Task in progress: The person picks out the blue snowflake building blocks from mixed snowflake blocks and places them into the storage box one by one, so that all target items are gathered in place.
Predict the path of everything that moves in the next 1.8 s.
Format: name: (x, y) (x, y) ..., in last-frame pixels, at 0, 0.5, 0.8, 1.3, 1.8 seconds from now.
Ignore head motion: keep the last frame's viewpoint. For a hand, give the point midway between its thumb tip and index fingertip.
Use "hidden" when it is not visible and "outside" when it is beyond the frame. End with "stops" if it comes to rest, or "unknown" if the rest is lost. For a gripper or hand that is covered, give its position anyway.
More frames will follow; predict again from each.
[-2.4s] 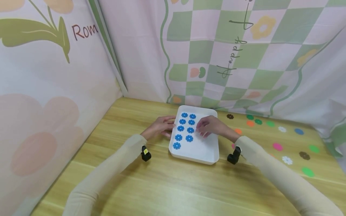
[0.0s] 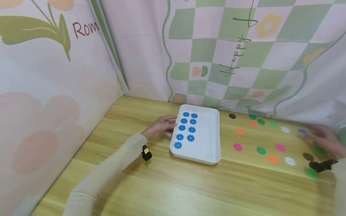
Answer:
blue snowflake block: (303, 131) (303, 132) (298, 132) (291, 131) (252, 122)

